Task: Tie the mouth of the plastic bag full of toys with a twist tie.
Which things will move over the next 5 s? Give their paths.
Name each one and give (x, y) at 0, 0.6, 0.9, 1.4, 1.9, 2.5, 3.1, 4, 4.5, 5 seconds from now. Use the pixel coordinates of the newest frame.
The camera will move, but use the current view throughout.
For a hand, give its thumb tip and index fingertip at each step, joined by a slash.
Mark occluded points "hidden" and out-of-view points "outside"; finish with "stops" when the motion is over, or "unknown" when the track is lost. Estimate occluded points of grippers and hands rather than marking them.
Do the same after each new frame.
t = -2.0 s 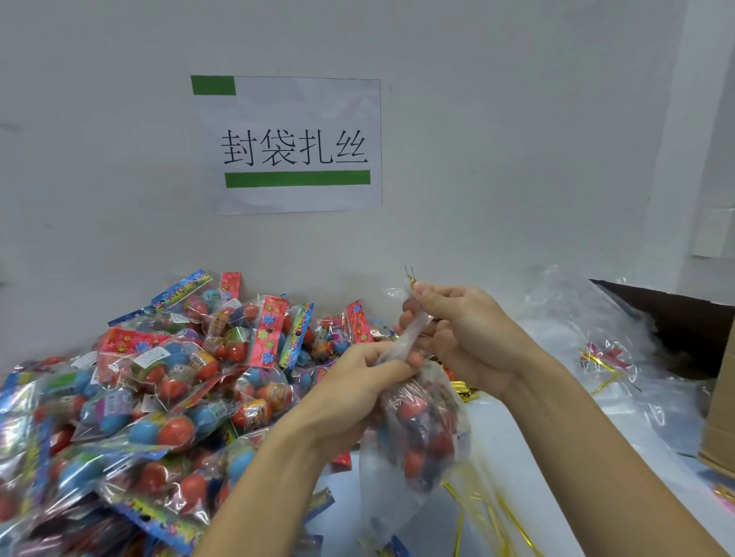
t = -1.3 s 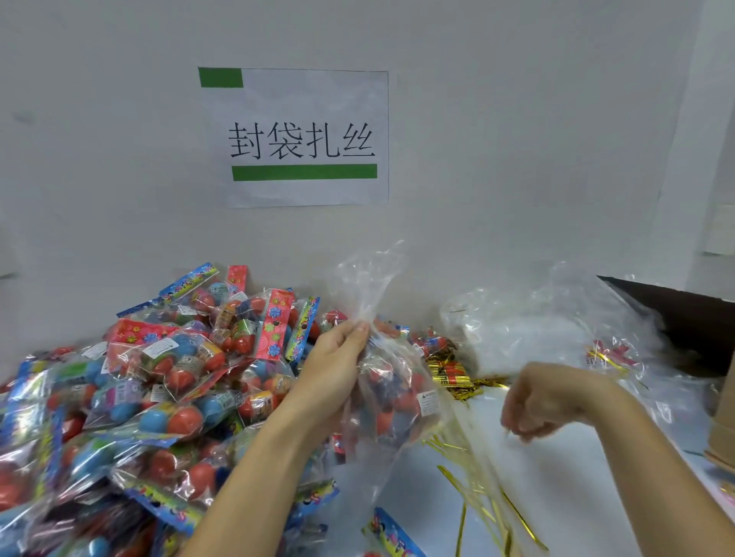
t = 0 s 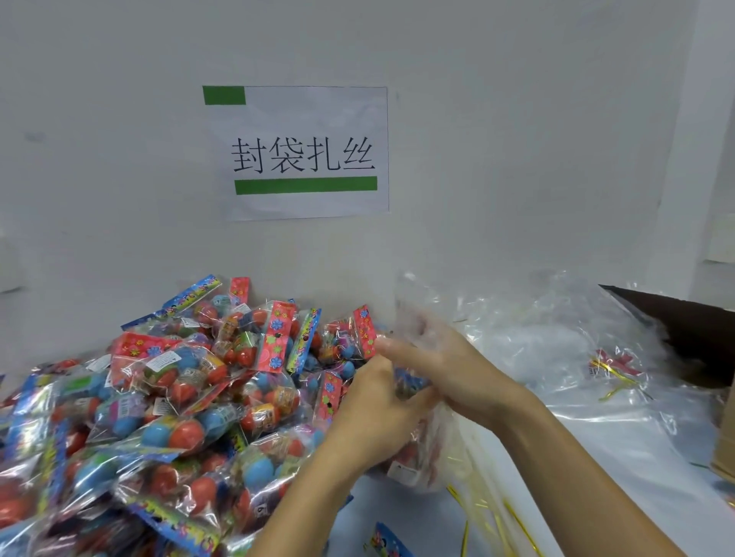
clear plastic bag of toy eggs: (418, 442) (424, 449) (418, 445) (409, 452) (417, 436) (420, 413) (407, 428) (394, 419) (382, 413) (384, 415)
left hand: (442, 383)/(434, 361) (412, 394)/(429, 383) (407, 379)/(430, 360) (409, 388)/(414, 397) (404, 355)/(417, 376) (412, 344)/(415, 375) (406, 353)/(420, 364) (396, 350)/(398, 342) (382, 343)/(383, 334) (385, 341)/(383, 331)
right hand: (378, 346)/(378, 335) (417, 296)/(408, 306) (413, 298)/(401, 311) (416, 301)/(404, 315) (417, 298)/(399, 311) (408, 331)/(402, 341) (405, 336)/(399, 351) (506, 435)/(540, 435) (525, 416)/(521, 415) (504, 500)/(519, 509)

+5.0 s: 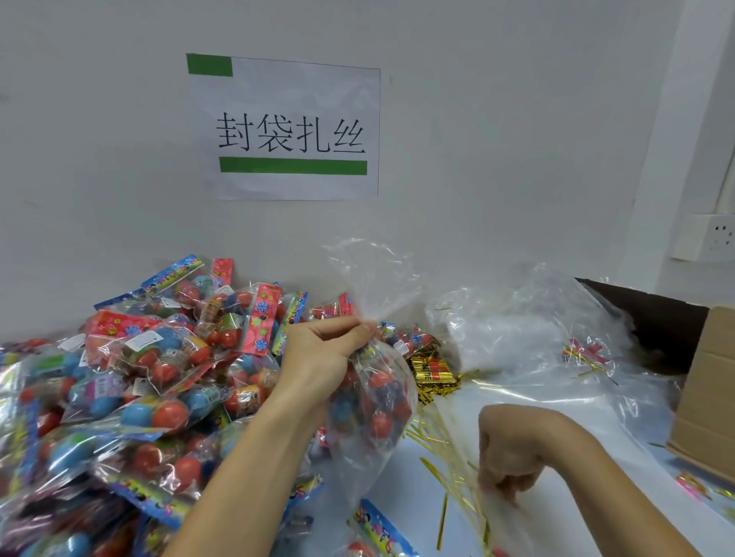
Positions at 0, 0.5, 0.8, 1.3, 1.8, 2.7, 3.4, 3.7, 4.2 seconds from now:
clear plastic bag of toy eggs: (372, 396) (377, 400) (375, 400) (391, 404) (391, 409) (373, 405) (395, 420) (405, 414) (393, 399)
gold twist tie: (506, 413) (522, 400) stops
gold twist tie: hidden hidden (459, 371) hidden hidden (383, 338) (398, 352) (390, 344) (388, 332)
empty clear plastic bag: (534, 494) (488, 437) (488, 456) stops
left hand: (374, 325)/(373, 315) (383, 331)/(385, 321) (379, 330)/(379, 320) (400, 333)/(407, 328) (387, 334)/(399, 332) (379, 334)/(373, 336) (407, 343)/(402, 352) (390, 322)/(404, 349) (382, 325)/(392, 332)
right hand: (482, 478)/(495, 486) (433, 350)/(451, 372) (461, 373)/(469, 384) (388, 332)/(382, 351) (388, 336)/(389, 306) (387, 336)/(372, 339) (393, 365)/(394, 359) (394, 351)/(406, 360) (389, 335)/(401, 348)

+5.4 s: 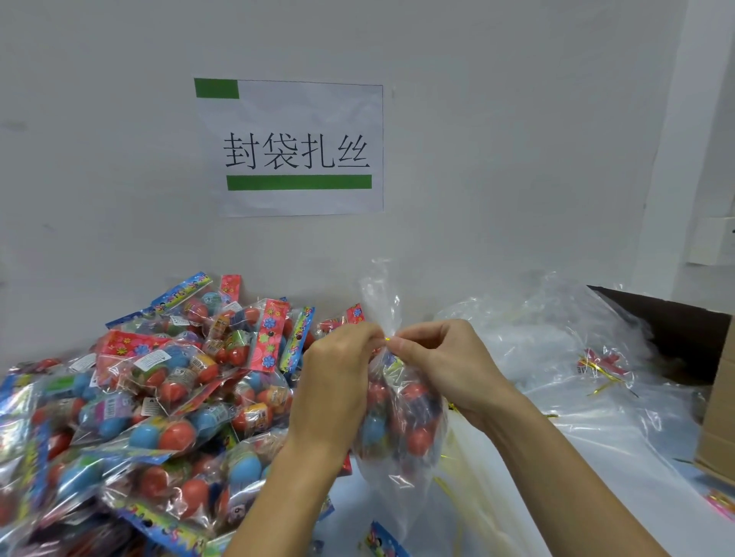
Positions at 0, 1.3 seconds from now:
clear plastic bag of toy eggs: (400, 411) (428, 382)
gold twist tie: (386, 339) (439, 310)
left hand: (372, 336)/(382, 337) (403, 329)/(425, 351)
right hand: (387, 344)/(383, 349) (440, 310)/(451, 330)

